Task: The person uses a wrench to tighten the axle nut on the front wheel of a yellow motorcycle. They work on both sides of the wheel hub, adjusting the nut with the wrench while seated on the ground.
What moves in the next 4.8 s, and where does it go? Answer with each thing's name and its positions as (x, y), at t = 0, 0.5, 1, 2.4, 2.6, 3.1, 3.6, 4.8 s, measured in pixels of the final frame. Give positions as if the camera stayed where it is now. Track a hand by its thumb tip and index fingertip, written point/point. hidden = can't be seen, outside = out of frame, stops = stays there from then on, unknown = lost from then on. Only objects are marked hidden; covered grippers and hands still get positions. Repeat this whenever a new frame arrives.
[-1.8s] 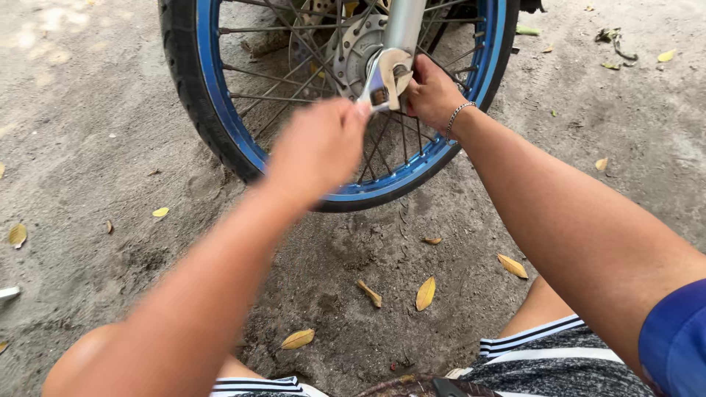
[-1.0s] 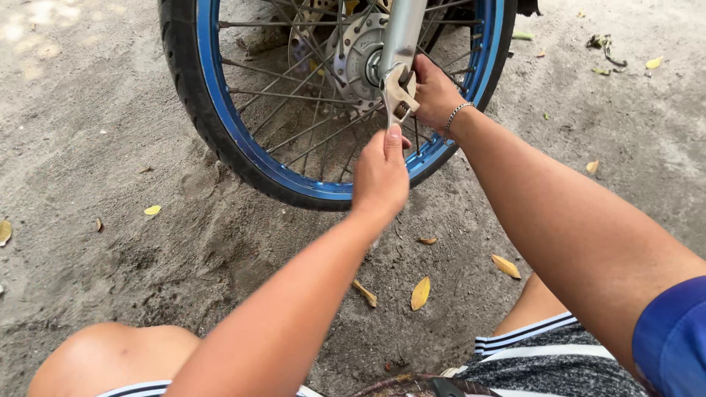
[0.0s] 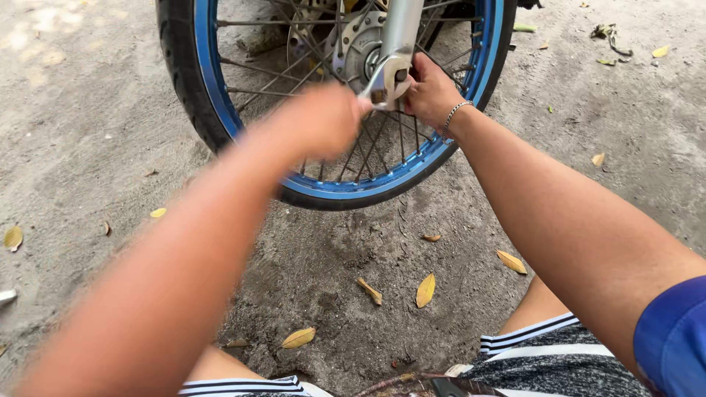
silver adjustable wrench: (373, 96) (369, 98) (359, 104) (378, 129) (395, 108) (381, 128) (366, 125) (418, 93)
left hand: (364, 107)/(348, 126) (359, 107)/(350, 126) (361, 104)/(329, 106) (341, 85)/(341, 30) (338, 98)/(342, 31) (346, 95)/(336, 44) (357, 86)/(340, 44) (353, 77)/(347, 52)
right hand: (396, 78)/(394, 71) (400, 74)/(396, 75) (396, 69)/(390, 68) (373, 116)/(370, 126) (386, 120)/(385, 125) (372, 130)/(373, 137) (359, 111)/(363, 120) (407, 105)/(416, 96)

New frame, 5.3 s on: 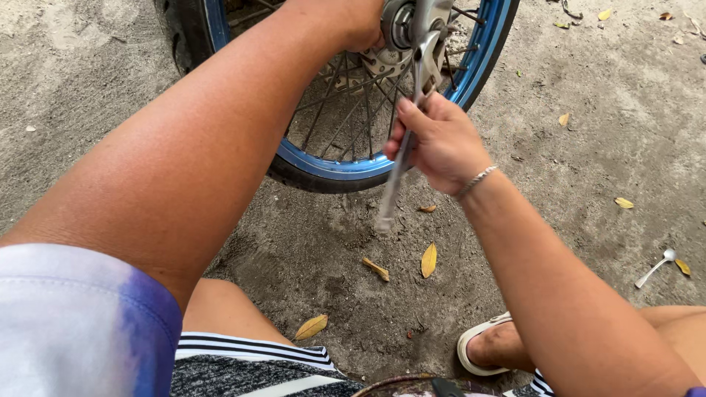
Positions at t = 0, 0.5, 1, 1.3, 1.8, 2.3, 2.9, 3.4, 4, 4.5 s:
silver adjustable wrench: (413, 110) (451, 70) (419, 115) (389, 111) (477, 64) (401, 114) (478, 78) (418, 118) (425, 89) (477, 13)
left hand: (380, 41)/(373, 18) (380, 42)/(375, 16) (381, 41)/(373, 19) (380, 44)/(374, 19) (378, 42)/(375, 17) (377, 38)/(373, 14) (382, 38)/(372, 18) (380, 39)/(375, 19) (378, 38)/(382, 8) (387, 42)/(393, 13)
right hand: (404, 96)/(404, 111) (437, 82)/(434, 84) (413, 89)/(416, 108) (395, 72)/(388, 96) (464, 80)/(466, 82) (403, 88)/(402, 108) (469, 71)/(450, 78) (423, 96)/(402, 104) (425, 84)/(414, 85) (482, 33)/(476, 23)

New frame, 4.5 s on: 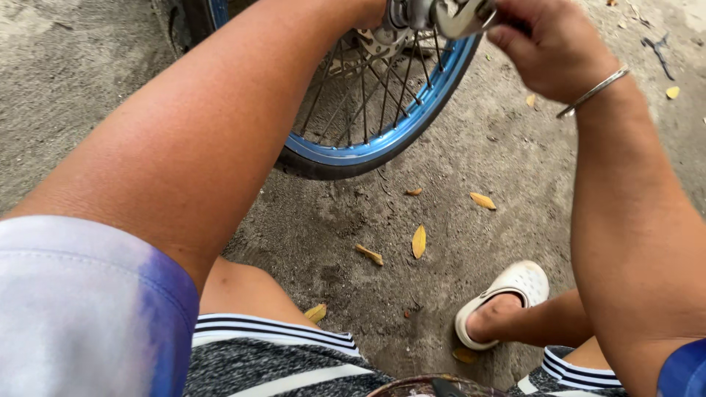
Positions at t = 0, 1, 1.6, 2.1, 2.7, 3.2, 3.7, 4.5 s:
silver adjustable wrench: (481, 13) (425, 89) (485, 64) (412, 121) (474, 44) (420, 115) (477, 48) (465, 42)
left hand: (385, 43)/(388, 14) (377, 43)/(365, 10) (379, 47)/outside (378, 48)/outside (374, 49)/outside (372, 49)/outside (372, 53)/outside (374, 48)/outside
right hand: (487, 31)/(480, 22) (420, 82)/(417, 90) (479, 83)/(470, 90) (412, 87)/(410, 100) (479, 65)/(477, 61) (421, 90)/(411, 94) (478, 68)/(473, 57) (468, 58)/(461, 48)

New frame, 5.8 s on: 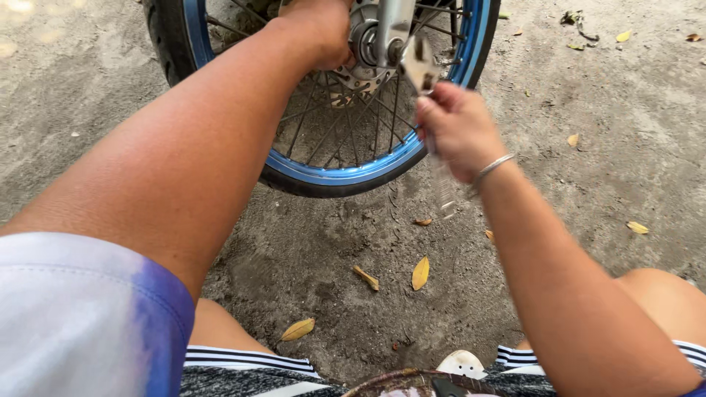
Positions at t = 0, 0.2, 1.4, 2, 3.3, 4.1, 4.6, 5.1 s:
silver adjustable wrench: (427, 90) (408, 121) (406, 133) (404, 122) (416, 109) (420, 79) (460, 65) (433, 138)
left hand: (346, 60)/(344, 21) (351, 61)/(348, 15) (349, 60)/(341, 22) (348, 59)/(339, 32) (354, 64)/(342, 42) (359, 66)/(346, 30) (359, 65)/(351, 30) (357, 67)/(345, 40)
right hand: (421, 105)/(412, 105) (397, 100)/(391, 102) (411, 96)/(395, 116) (403, 81)/(395, 99) (414, 82)/(408, 90) (425, 82)/(422, 97) (475, 72)/(477, 73) (427, 106)/(426, 135)

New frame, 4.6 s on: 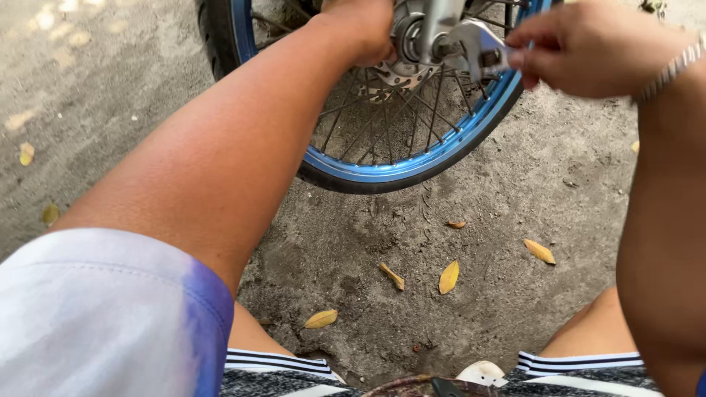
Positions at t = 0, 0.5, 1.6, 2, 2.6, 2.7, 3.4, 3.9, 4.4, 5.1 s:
silver adjustable wrench: (499, 57) (463, 136) (423, 113) (492, 53) (428, 111) (441, 99) (435, 121) (450, 69) (456, 113) (473, 51)
left hand: (390, 56)/(383, 19) (387, 59)/(377, 30) (385, 56)/(374, 33) (382, 51)/(374, 21) (383, 53)/(373, 24) (385, 54)/(374, 24) (382, 53)/(370, 27) (382, 53)/(370, 28) (382, 55)/(372, 31) (381, 54)/(375, 14)
right hand: (515, 66)/(517, 66) (458, 103)/(455, 133) (428, 96)/(416, 113) (501, 62)/(501, 69) (431, 96)/(420, 107) (442, 88)/(436, 106) (437, 95)/(430, 106) (455, 78)/(447, 91) (454, 94)/(446, 111) (480, 56)/(477, 54)

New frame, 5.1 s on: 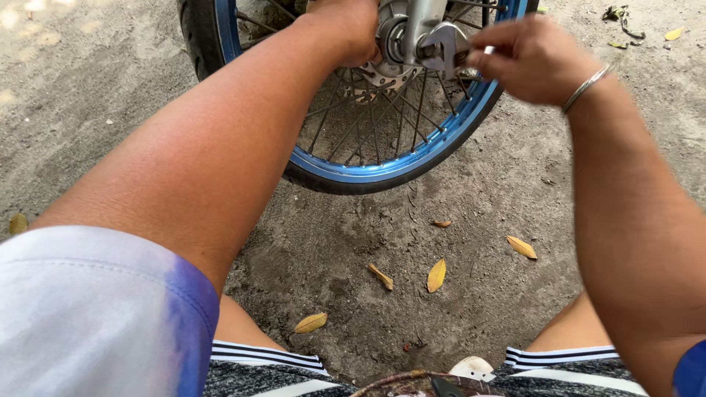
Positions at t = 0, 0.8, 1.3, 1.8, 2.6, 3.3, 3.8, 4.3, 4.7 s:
silver adjustable wrench: (466, 55) (402, 127) (464, 59) (464, 60) (485, 32) (413, 120) (463, 56) (448, 129) (399, 126)
left hand: (376, 58)/(370, 19) (378, 60)/(365, 37) (377, 56)/(367, 29) (371, 64)/outside (386, 62)/outside (392, 54)/outside (400, 22)/outside (395, 28)/outside (394, 29)/outside
right hand: (473, 60)/(470, 58) (414, 98)/(407, 105) (474, 66)/(468, 61) (469, 63)/(465, 62) (475, 45)/(470, 37) (418, 103)/(409, 109) (469, 69)/(458, 66) (455, 99)/(445, 107) (407, 97)/(398, 103)

